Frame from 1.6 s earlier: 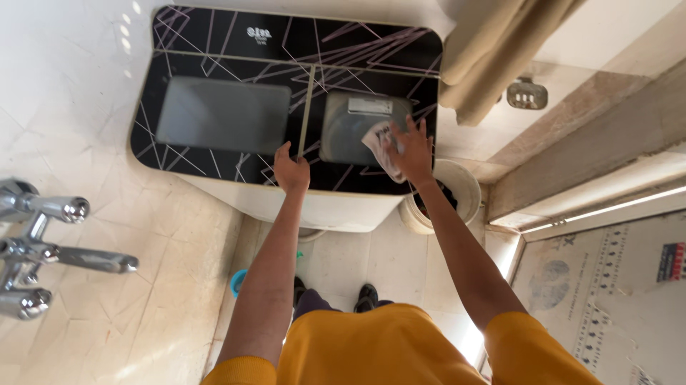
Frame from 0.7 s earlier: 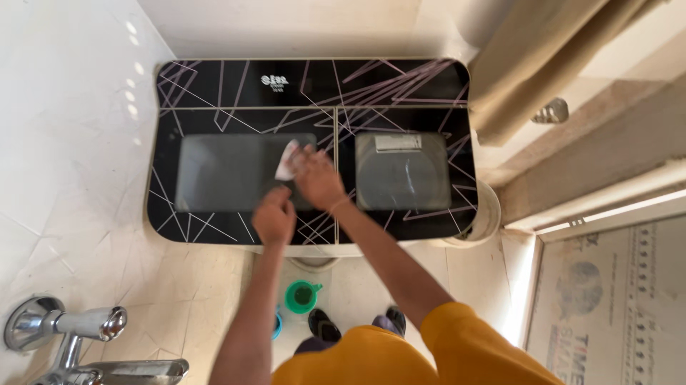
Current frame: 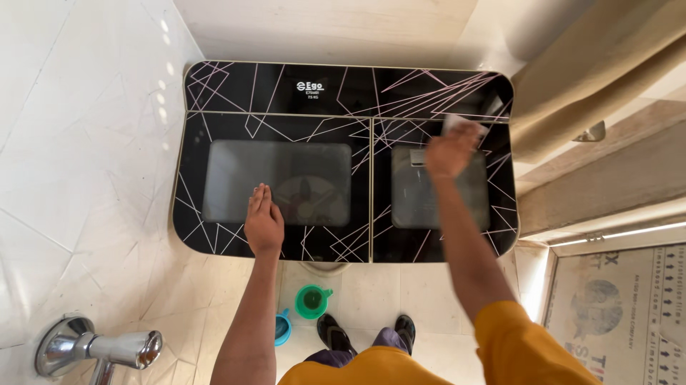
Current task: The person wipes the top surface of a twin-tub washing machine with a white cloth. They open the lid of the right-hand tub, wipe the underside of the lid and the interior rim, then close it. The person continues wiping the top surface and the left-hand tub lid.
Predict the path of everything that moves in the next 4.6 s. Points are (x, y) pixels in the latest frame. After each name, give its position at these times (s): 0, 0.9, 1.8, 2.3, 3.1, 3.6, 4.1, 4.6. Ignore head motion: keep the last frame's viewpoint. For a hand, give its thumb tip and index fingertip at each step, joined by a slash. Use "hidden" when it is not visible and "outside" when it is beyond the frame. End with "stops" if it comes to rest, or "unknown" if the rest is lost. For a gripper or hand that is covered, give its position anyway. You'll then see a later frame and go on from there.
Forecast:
white cloth: (460, 129) (502, 182) (387, 216) (265, 201) (242, 180) (311, 150) (184, 205) (223, 117)
left hand: (270, 202)/(267, 187) (274, 196)/(272, 181) (398, 230)/(397, 205) (282, 209)/(261, 193) (254, 184)/(232, 169) (319, 162)/(308, 140) (199, 210)/(177, 197) (243, 124)/(221, 107)
right hand: (441, 137)/(465, 123) (484, 194)/(502, 174) (440, 193)/(438, 177) (411, 196)/(412, 182) stops

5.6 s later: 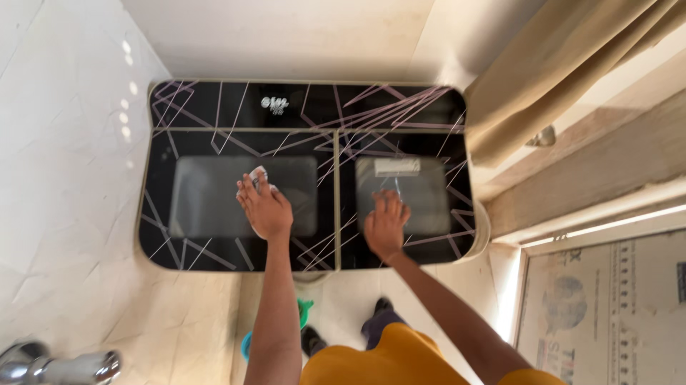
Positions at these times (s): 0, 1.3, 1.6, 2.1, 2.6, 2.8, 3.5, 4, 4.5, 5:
white cloth: (257, 180) (443, 98) (390, 82) (197, 70) (150, 91) (181, 94) (395, 85) (439, 142) (284, 171) (327, 163)
left hand: (271, 189)/(259, 171) (141, 237)/(123, 246) (154, 236)/(139, 246) (154, 233)/(145, 239) (158, 230)/(147, 236) (153, 233)/(144, 237) (147, 235)/(137, 242) (147, 239)/(132, 247) (173, 230)/(155, 225) (187, 231)/(176, 222)
right hand: (373, 215)/(375, 197) (436, 98)/(450, 82) (385, 80)/(410, 70) (192, 83)/(203, 55) (155, 118)/(141, 86) (198, 114)/(176, 86) (391, 100)/(400, 68) (423, 150)/(448, 134) (277, 193)/(288, 159) (322, 185)/(329, 159)

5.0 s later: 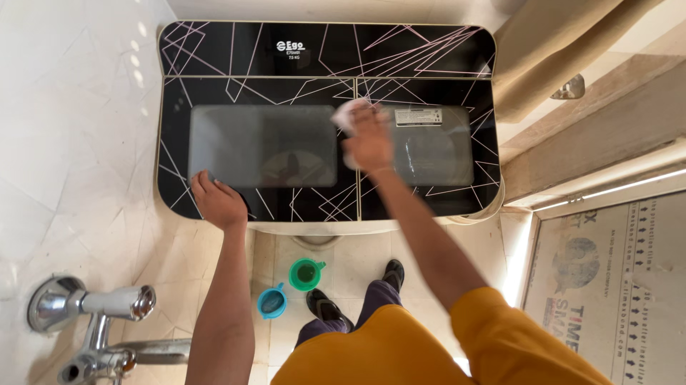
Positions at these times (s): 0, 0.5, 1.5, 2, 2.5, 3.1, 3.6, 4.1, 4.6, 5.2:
white cloth: (354, 119) (449, 104) (166, 114) (173, 195) (231, 202) (340, 196) (408, 193) (461, 183) (479, 150) (401, 120)
left hand: (215, 182)/(204, 173) (189, 210)/(177, 213) (192, 211)/(177, 213) (196, 221)/(186, 211) (222, 227)/(201, 225) (294, 224)/(271, 215) (343, 216)/(326, 200) (331, 206)/(315, 191) (248, 185)/(234, 177) (242, 182)/(226, 171)
right hand: (348, 142)/(356, 114) (429, 109)/(460, 97) (171, 139)/(162, 102) (195, 205)/(161, 191) (248, 218)/(225, 194) (353, 216)/(337, 189) (417, 214)/(409, 184) (464, 201)/(469, 170) (469, 165)/(492, 139) (386, 136)/(406, 112)

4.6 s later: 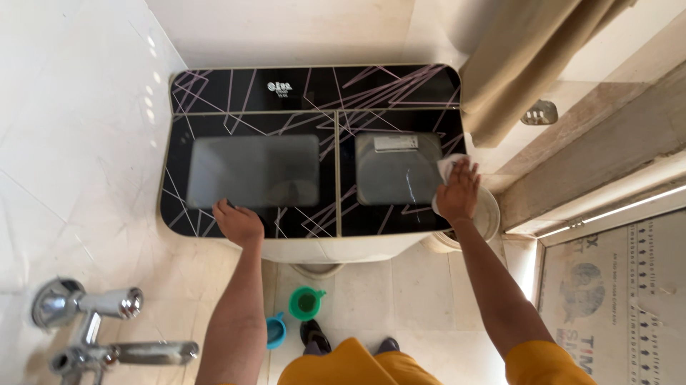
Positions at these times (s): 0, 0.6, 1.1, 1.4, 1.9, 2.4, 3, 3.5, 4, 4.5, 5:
white cloth: (451, 171) (378, 146) (403, 174) (437, 151) (324, 129) (352, 158) (339, 114) (235, 163) (390, 161) (323, 156) (311, 168)
left hand: (236, 207)/(224, 200) (230, 204)/(217, 195) (231, 200)/(218, 185) (231, 199)/(218, 184) (231, 196)/(219, 182) (232, 200)/(218, 185) (232, 195)/(220, 182) (236, 190)/(220, 180) (234, 195)/(221, 182) (233, 196)/(220, 181) (328, 189)/(324, 171)
right hand: (443, 185)/(462, 160) (365, 161)/(382, 139) (404, 193)/(404, 165) (423, 157)/(445, 138) (315, 146)/(326, 120) (353, 178)/(354, 148) (326, 127)/(346, 104) (245, 185)/(232, 155) (388, 177)/(395, 149) (312, 176)/(327, 147) (341, 169)/(339, 156)

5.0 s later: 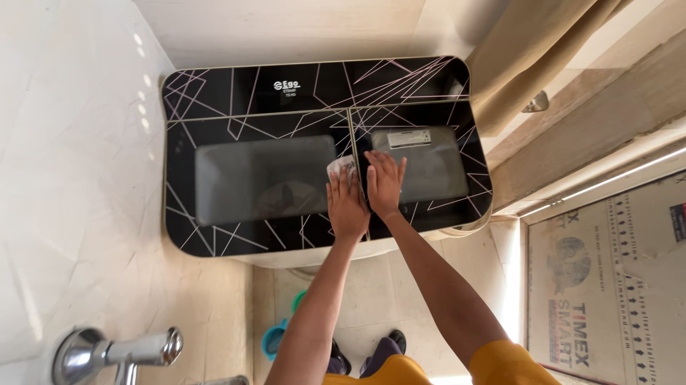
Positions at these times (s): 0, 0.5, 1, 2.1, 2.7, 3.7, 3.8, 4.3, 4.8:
white cloth: (341, 169) (267, 147) (302, 198) (233, 227) (327, 136) (194, 223) (206, 233) (310, 223) (313, 230)
left hand: (361, 190)/(354, 172) (285, 161)/(267, 140) (323, 214)/(304, 195) (255, 238)/(227, 227) (335, 157)/(328, 134) (223, 228)/(194, 223) (235, 237)/(207, 231) (293, 233)/(295, 222) (257, 241)/(266, 246)
right hand: (372, 168)/(368, 154) (368, 169)/(373, 154) (363, 172)/(371, 155) (365, 174)/(371, 155) (370, 171)/(375, 152) (370, 171)/(375, 152) (367, 173)/(372, 153) (310, 259)/(299, 236) (321, 264)/(302, 248)

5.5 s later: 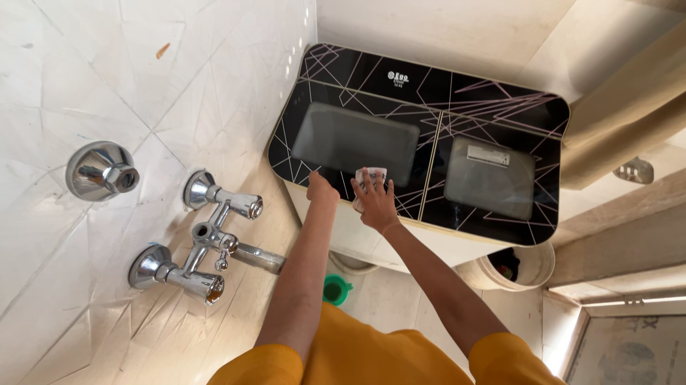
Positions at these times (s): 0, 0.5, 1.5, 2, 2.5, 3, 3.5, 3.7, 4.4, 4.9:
white cloth: (370, 180) (369, 179) (374, 156) (366, 127) (372, 81) (393, 60) (456, 60) (470, 63) (411, 43) (409, 48)
large black washer lid with window: (354, 145) (353, 144) (350, 128) (362, 108) (366, 83) (368, 66) (370, 54) (369, 53) (371, 51) (366, 57)
left hand: (314, 172)/(322, 179) (337, 189)/(338, 191) (317, 149)/(312, 156) (333, 109)/(330, 112) (347, 58)/(336, 61) (374, 10)/(358, 34) outside/(362, 18) outside/(361, 18) outside/(365, 12) outside/(361, 17)
right hand: (365, 210)/(353, 179) (361, 206)/(351, 178) (369, 171)/(359, 158) (362, 141)/(367, 109) (376, 82)/(378, 58) (386, 70)/(398, 30) (449, 63)/(463, 44) (431, 54)/(440, 34) (369, 39)/(378, 17) (369, 55)/(378, 33)

